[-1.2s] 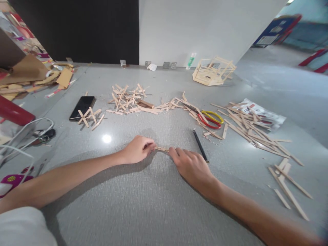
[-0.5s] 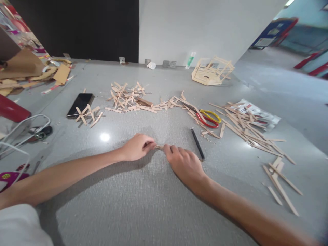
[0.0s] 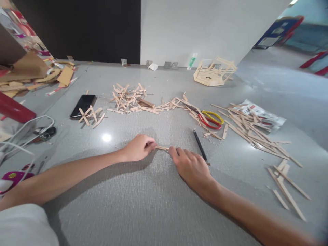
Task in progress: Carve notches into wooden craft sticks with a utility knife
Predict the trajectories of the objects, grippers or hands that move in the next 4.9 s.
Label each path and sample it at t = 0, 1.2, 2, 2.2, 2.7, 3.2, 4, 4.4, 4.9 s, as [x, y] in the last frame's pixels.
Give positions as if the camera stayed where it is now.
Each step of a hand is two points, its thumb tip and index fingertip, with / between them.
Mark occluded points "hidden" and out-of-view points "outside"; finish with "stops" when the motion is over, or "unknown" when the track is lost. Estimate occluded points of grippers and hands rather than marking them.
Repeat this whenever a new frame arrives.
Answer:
notched wooden craft stick: [162, 148] [162, 148] [162, 148] [161, 147] [161, 145] [159, 146] [186, 166] [184, 168] [184, 159]
yellow and black utility knife: hidden hidden hidden hidden hidden hidden [200, 179] [192, 176] [193, 174]
left hand: [159, 144]/[151, 154] [158, 144]/[151, 154] [157, 145]/[150, 154] [156, 144]/[150, 153] [156, 144]/[150, 153] [158, 143]/[149, 154] [174, 162]/[175, 168] [175, 174]/[158, 182] [172, 166]/[172, 168]
right hand: [179, 154]/[175, 156] [180, 154]/[175, 156] [178, 153]/[175, 157] [178, 152]/[174, 156] [176, 150]/[173, 154] [174, 150]/[170, 152] [187, 167]/[177, 166] [184, 171]/[173, 169] [183, 164]/[175, 167]

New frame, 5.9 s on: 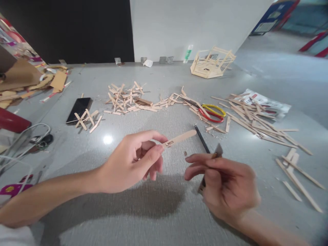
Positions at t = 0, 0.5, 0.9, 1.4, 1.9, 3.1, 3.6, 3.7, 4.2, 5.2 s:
notched wooden craft stick: [179, 139] [167, 142] [173, 151] [163, 166] [162, 166] [162, 166] [161, 166] [161, 165] [160, 164] [161, 161]
yellow and black utility knife: [209, 171] [212, 179] [233, 182] [202, 183] [200, 183] [199, 183] [196, 177] [196, 185] [196, 188] [195, 191]
left hand: [167, 148]/[170, 150] [161, 137]/[159, 152] [162, 147]/[165, 152] [162, 161]/[159, 167] [162, 161]/[158, 168] [162, 161]/[158, 168] [162, 161]/[157, 167] [162, 161]/[158, 167] [162, 161]/[158, 166] [160, 161]/[154, 168]
right hand: [209, 169]/[206, 165] [212, 164]/[202, 142] [209, 156]/[198, 149] [173, 168]/[170, 172] [171, 165]/[169, 173] [170, 165]/[169, 174] [167, 163]/[169, 174] [165, 169]/[168, 177] [168, 170]/[168, 177] [169, 167]/[172, 178]

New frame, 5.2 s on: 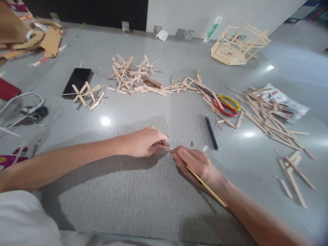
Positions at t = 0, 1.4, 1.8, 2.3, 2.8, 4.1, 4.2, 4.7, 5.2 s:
notched wooden craft stick: [167, 148] [169, 148] [168, 147] [169, 146] [169, 147] [169, 144] [169, 144] [168, 144] [191, 124]
yellow and black utility knife: [201, 180] [209, 157] [207, 164] [199, 178] [207, 155] [204, 166] [205, 157] [204, 157] [227, 169]
left hand: [166, 148]/[159, 154] [163, 148]/[159, 155] [169, 149]/[162, 154] [170, 148]/[162, 153] [167, 148]/[160, 154] [169, 147]/[161, 152] [169, 147]/[161, 151] [171, 147]/[162, 151] [177, 132]/[177, 131]
right hand: [176, 155]/[177, 165] [185, 140]/[180, 155] [180, 145]/[177, 156] [175, 154]/[174, 162] [180, 138]/[180, 154] [177, 144]/[177, 156] [179, 139]/[177, 152] [178, 140]/[176, 152] [202, 142]/[200, 141]

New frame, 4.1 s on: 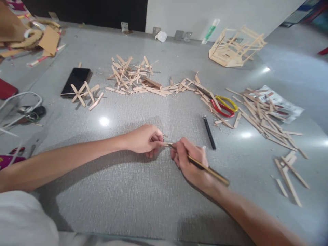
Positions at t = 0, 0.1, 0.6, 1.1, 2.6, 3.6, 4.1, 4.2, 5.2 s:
notched wooden craft stick: [167, 144] [167, 144] [166, 144] [189, 124] [179, 137] [179, 142] [181, 137] [182, 136] [171, 141]
yellow and black utility knife: [201, 166] [203, 156] [202, 157] [224, 168] [207, 183] [201, 189] [209, 183] [210, 183] [209, 142]
left hand: [167, 147]/[159, 152] [167, 147]/[159, 151] [169, 147]/[161, 151] [175, 132]/[175, 131] [176, 145]/[184, 147] [174, 152]/[187, 153] [177, 155]/[181, 156] [175, 148]/[178, 151] [167, 138]/[167, 140]
right hand: [175, 144]/[176, 156] [177, 139]/[176, 152] [176, 140]/[175, 152] [200, 142]/[198, 141] [180, 156]/[177, 158] [179, 160]/[179, 163] [183, 156]/[184, 159] [184, 156]/[185, 158] [185, 151]/[224, 107]

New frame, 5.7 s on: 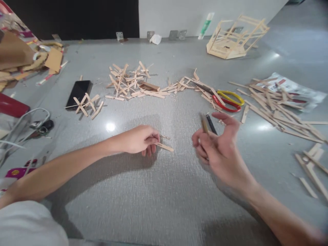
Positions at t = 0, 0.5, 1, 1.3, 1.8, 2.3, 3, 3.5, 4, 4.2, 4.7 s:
yellow and black utility knife: [205, 128] [180, 149] hidden hidden hidden hidden hidden hidden hidden hidden hidden
right hand: [199, 135]/[201, 119] [180, 152]/[174, 148] [180, 154]/[170, 146] [180, 154]/[170, 147] [183, 155]/[172, 150] [183, 154]/[173, 148] [180, 152]/[172, 149] [179, 154]/[175, 148] [184, 154]/[176, 148] stops

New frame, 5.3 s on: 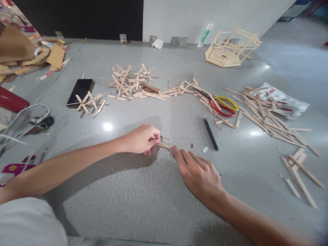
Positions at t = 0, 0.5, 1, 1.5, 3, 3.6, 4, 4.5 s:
notched wooden craft stick: [166, 146] [165, 146] [165, 146] [163, 145] [192, 147] [196, 143] [180, 148] [174, 154]
yellow and black utility knife: hidden hidden hidden hidden [194, 155] [215, 129] [210, 151] [215, 154]
left hand: [163, 142]/[156, 149] [162, 142]/[156, 149] [162, 142]/[156, 150] [162, 143]/[155, 150] [196, 159]/[184, 163] [192, 152]/[183, 158] [176, 149]/[177, 156] [175, 148]/[179, 154]
right hand: [184, 155]/[175, 149] [184, 154]/[175, 149] [185, 155]/[175, 148] [182, 155]/[175, 152] [190, 152]/[183, 157] [201, 129]/[197, 130] [185, 147]/[186, 149] [188, 148]/[188, 152]

